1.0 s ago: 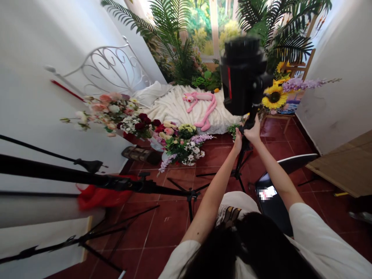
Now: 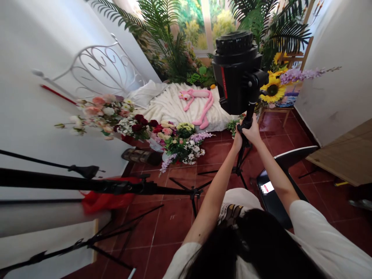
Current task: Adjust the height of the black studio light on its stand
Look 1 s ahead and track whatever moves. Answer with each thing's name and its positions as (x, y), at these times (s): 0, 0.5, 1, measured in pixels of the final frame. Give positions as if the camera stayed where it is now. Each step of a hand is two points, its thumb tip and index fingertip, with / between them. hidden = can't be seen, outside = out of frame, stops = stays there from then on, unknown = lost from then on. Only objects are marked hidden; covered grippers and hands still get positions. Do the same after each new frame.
right hand: (236, 124)/(244, 117) (245, 147)/(255, 150) (250, 137)/(252, 151)

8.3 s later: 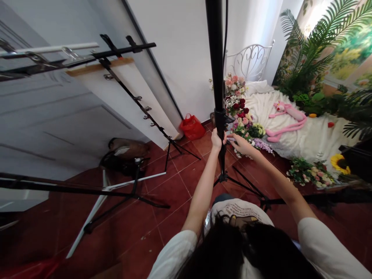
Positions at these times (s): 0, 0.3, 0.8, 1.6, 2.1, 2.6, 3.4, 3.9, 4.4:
black studio light with red stripe, on stand: (359, 159) (359, 159) (359, 159) (359, 159) (359, 159) (359, 159) outside outside outside
black studio light with round reflector, on stand: (216, 54) (216, 53) (216, 55) (217, 62) (217, 67) (216, 68) (235, 119) stops
left hand: (215, 123)/(223, 137) (214, 123)/(223, 137) (214, 123)/(223, 136) (213, 124)/(223, 138) (214, 123)/(223, 137) (220, 143)/(221, 139) (335, 184)/(332, 190) unknown
right hand: (228, 141)/(225, 137) (226, 142)/(225, 142) (221, 139)/(229, 142) (227, 138)/(224, 143) (224, 134)/(231, 142) (246, 163)/(248, 165) (315, 205)/(308, 204) (329, 207)/(321, 218) (324, 202)/(320, 216)

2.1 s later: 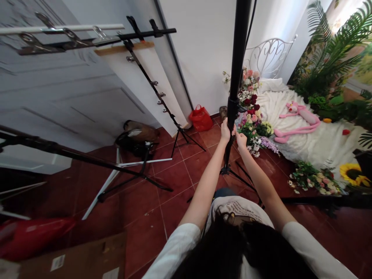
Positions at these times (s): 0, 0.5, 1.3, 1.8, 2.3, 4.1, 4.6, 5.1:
black studio light with red stripe, on stand: (366, 163) (366, 163) outside outside outside outside outside hidden
black studio light with round reflector, on stand: (239, 50) (238, 51) (249, 107) stops
left hand: (225, 113)/(232, 128) (228, 134)/(229, 131) (342, 189)/(337, 195) unknown
right hand: (233, 126)/(239, 135) (251, 157)/(253, 160) (316, 207)/(310, 205) (331, 211)/(321, 220) (327, 205)/(321, 219) outside outside (326, 208)/(334, 220)

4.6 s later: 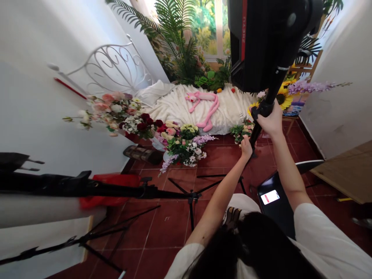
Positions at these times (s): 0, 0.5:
right hand: (250, 108)/(259, 101) (250, 156)/(259, 156)

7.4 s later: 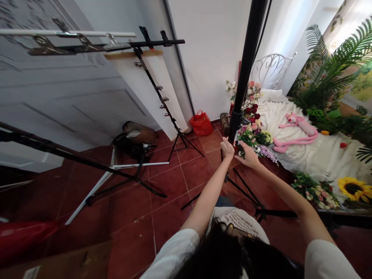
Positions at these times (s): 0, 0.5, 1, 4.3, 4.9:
black studio light with round reflector, on stand: hidden (250, 50) (245, 66) (243, 72) (237, 110)
right hand: (234, 155)/(237, 142) (225, 114)/(226, 110) (221, 130)/(226, 131) (233, 138)/(236, 141) (286, 195)/(284, 194)

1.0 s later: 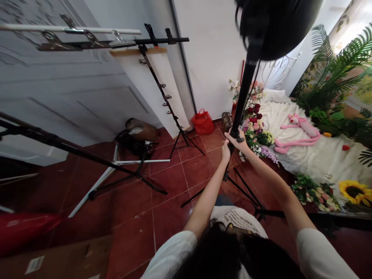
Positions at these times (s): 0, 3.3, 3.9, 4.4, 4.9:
black studio light with round reflector, on stand: (250, 66) (248, 71) (240, 109) stops
right hand: (224, 129)/(228, 130) (235, 138)/(238, 140) (286, 196)/(284, 195) (323, 247)/(317, 244) (327, 220)/(312, 226)

